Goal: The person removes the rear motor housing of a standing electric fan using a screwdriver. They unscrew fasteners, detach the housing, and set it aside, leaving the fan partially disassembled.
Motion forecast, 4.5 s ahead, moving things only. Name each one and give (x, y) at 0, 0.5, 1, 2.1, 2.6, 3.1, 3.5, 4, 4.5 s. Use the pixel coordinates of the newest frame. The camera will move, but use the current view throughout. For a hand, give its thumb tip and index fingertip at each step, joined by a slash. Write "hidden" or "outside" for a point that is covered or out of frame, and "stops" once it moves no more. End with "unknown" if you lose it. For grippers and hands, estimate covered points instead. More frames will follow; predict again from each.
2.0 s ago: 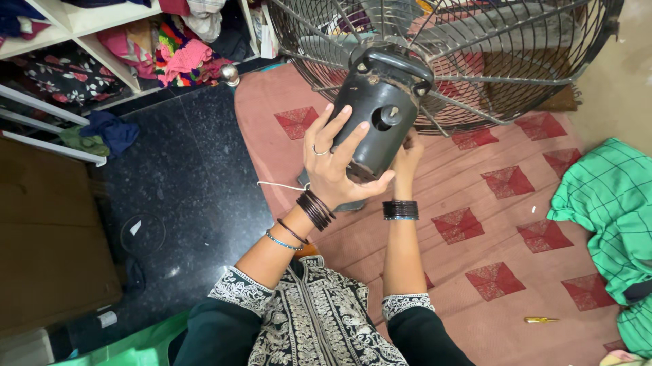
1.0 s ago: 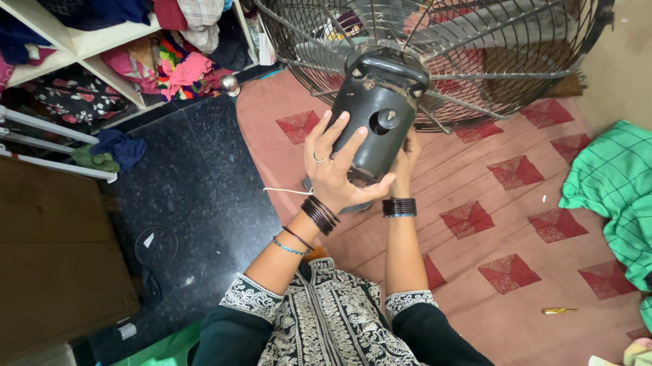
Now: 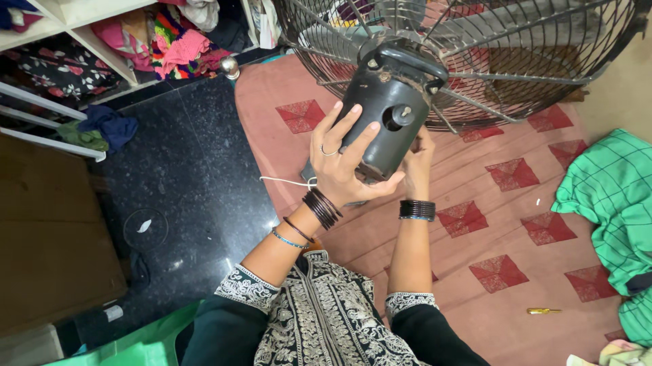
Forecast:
black pedestal fan: (401, 74) (403, 76) (408, 76) (430, 73) (428, 76) (421, 68) (423, 66) (419, 65) (412, 58)
small black knob: hidden hidden (397, 204) (418, 175) stops
left hand: (399, 170)/(375, 125) (400, 170)/(376, 123) (400, 165)/(375, 120) (407, 164)/(387, 117) (351, 134)/(342, 73) (352, 125)/(329, 55) (361, 123)/(324, 50) (363, 122)/(317, 63) (356, 112)/(311, 54)
right hand: (399, 136)/(404, 123) (407, 150)/(396, 144) (414, 180)/(410, 178) (424, 149)/(421, 143) (416, 127)/(428, 111) (411, 121)/(424, 103) (383, 128)/(392, 112) (379, 104)/(386, 95) (383, 101)/(391, 93)

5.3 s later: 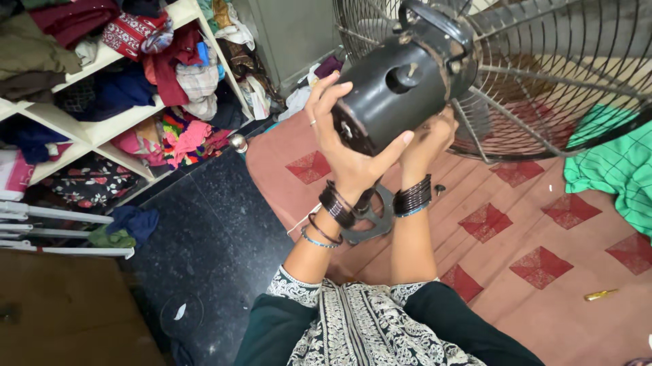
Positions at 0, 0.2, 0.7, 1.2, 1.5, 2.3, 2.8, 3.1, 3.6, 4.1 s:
black pedestal fan: (446, 59) (451, 60) (454, 88) (465, 97) (477, 99) (415, 139) (394, 130) stops
left hand: (408, 132)/(346, 89) (408, 135)/(346, 91) (416, 155)/(359, 104) (422, 165)/(370, 113) (432, 172)/(383, 119) (420, 178)/(365, 140) (414, 203)/(370, 161) (423, 206)/(382, 161) (484, 230)/(482, 206) (504, 233)/(509, 208)
right hand: (417, 114)/(415, 110) (422, 120)/(417, 119) (423, 149)/(423, 147) (430, 166)/(423, 153) (420, 172)/(423, 158) (410, 239)/(424, 217) (419, 227)/(447, 197) (416, 203)/(454, 173) (474, 204)/(483, 175) (500, 221)/(522, 214)

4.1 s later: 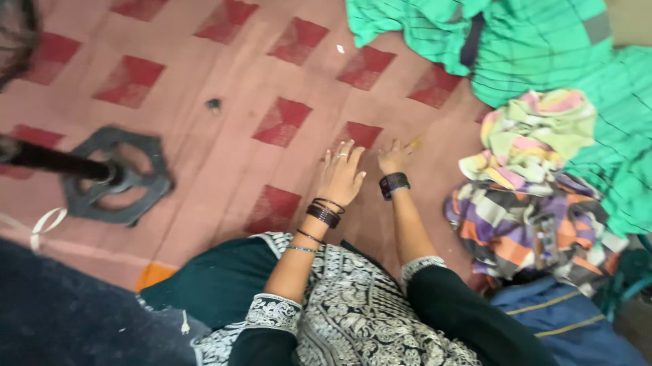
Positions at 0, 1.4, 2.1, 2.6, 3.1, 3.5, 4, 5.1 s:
black pedestal fan: (41, 158) outside outside outside outside outside outside outside
yellow screwdriver: (413, 144) (90, 178) (122, 131) (84, 121) (105, 94) (72, 95) (52, 113) (76, 137)
left hand: (363, 175)/(361, 147) outside outside outside outside outside outside outside
right hand: (376, 149)/(395, 134) (111, 181)/(107, 182) (135, 133)/(128, 114) (110, 115)/(91, 99) (108, 99)/(102, 79) (57, 106)/(54, 98) (34, 106)/(37, 98) (105, 137)/(79, 110)

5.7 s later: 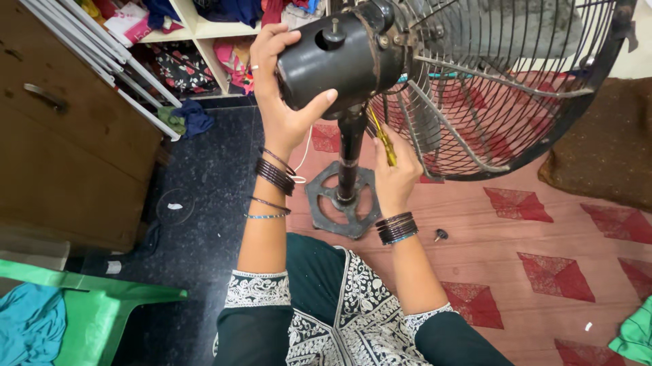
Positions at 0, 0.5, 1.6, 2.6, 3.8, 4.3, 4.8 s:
black pedestal fan: (387, 46) (382, 48) (382, 47) (367, 43) (388, 17) (415, 42) (406, 61)
yellow screwdriver: (383, 137) (381, 130) (373, 120) hidden (381, 159) (375, 155) (368, 151)
left hand: (334, 94)/(295, 38) (340, 103)/(296, 53) (340, 106)/(294, 56) (328, 97)/(291, 38) (350, 97)/(298, 42) (367, 95)/(327, 37) (335, 102)/(297, 40)
right hand: (380, 139)/(388, 125) (382, 133)/(384, 120) (381, 130)/(382, 119) (380, 126)/(382, 110) (363, 158)/(374, 143) (348, 145)/(354, 128) (348, 148)/(354, 138)

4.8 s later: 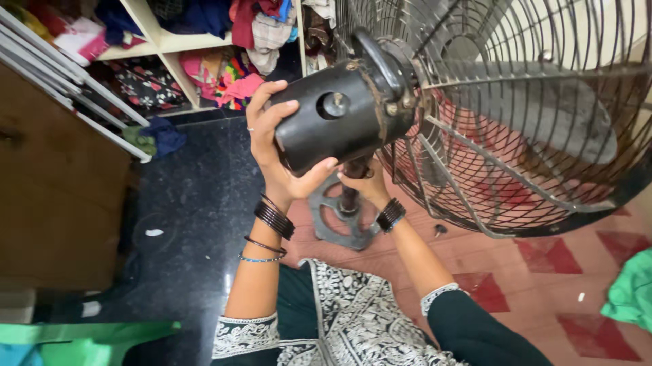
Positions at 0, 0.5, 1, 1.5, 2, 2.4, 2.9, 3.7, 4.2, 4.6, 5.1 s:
black pedestal fan: (395, 97) (372, 67) (410, 93) (374, 89) (370, 86) (368, 86) (372, 86) (372, 88) (371, 87) (363, 86) (362, 91)
yellow screwdriver: (361, 177) (354, 174) (348, 187) (373, 187) (378, 199) (383, 176) (379, 179) (378, 177) (375, 173) (359, 158) (358, 154)
left hand: (335, 158)/(292, 103) (338, 128)/(286, 87) (344, 150)/(309, 94) (327, 146)/(280, 100) (328, 142)/(276, 101) (327, 145)/(276, 103) (331, 149)/(278, 105) stops
right hand: (340, 176)/(345, 164) (335, 166)/(346, 156) (330, 169)/(347, 162) (356, 179)/(370, 175) (370, 201)/(384, 184) (385, 181)/(389, 170) (378, 182)/(385, 176) (374, 177)/(383, 172) (372, 175)/(379, 164) (363, 174)/(366, 153) (359, 177)/(365, 151)

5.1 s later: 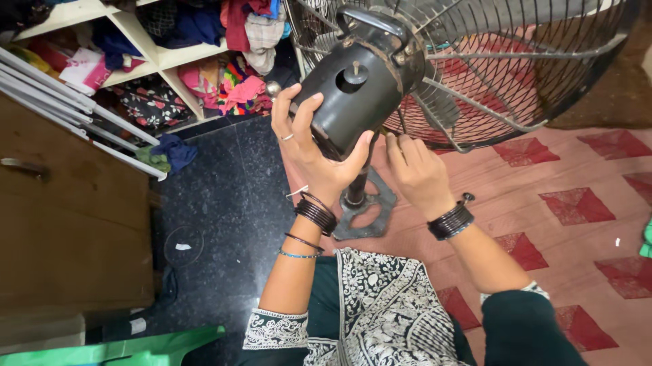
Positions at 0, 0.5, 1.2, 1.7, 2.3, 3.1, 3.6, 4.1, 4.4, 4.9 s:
right hand: (390, 155)/(393, 129) (387, 150)/(389, 134) (393, 145)/(393, 132) (392, 147)/(394, 126) (384, 152)/(394, 129) (391, 143)/(397, 129) (391, 150)/(391, 139) (390, 151)/(388, 142) (388, 145)/(394, 130) (395, 150)/(388, 130)

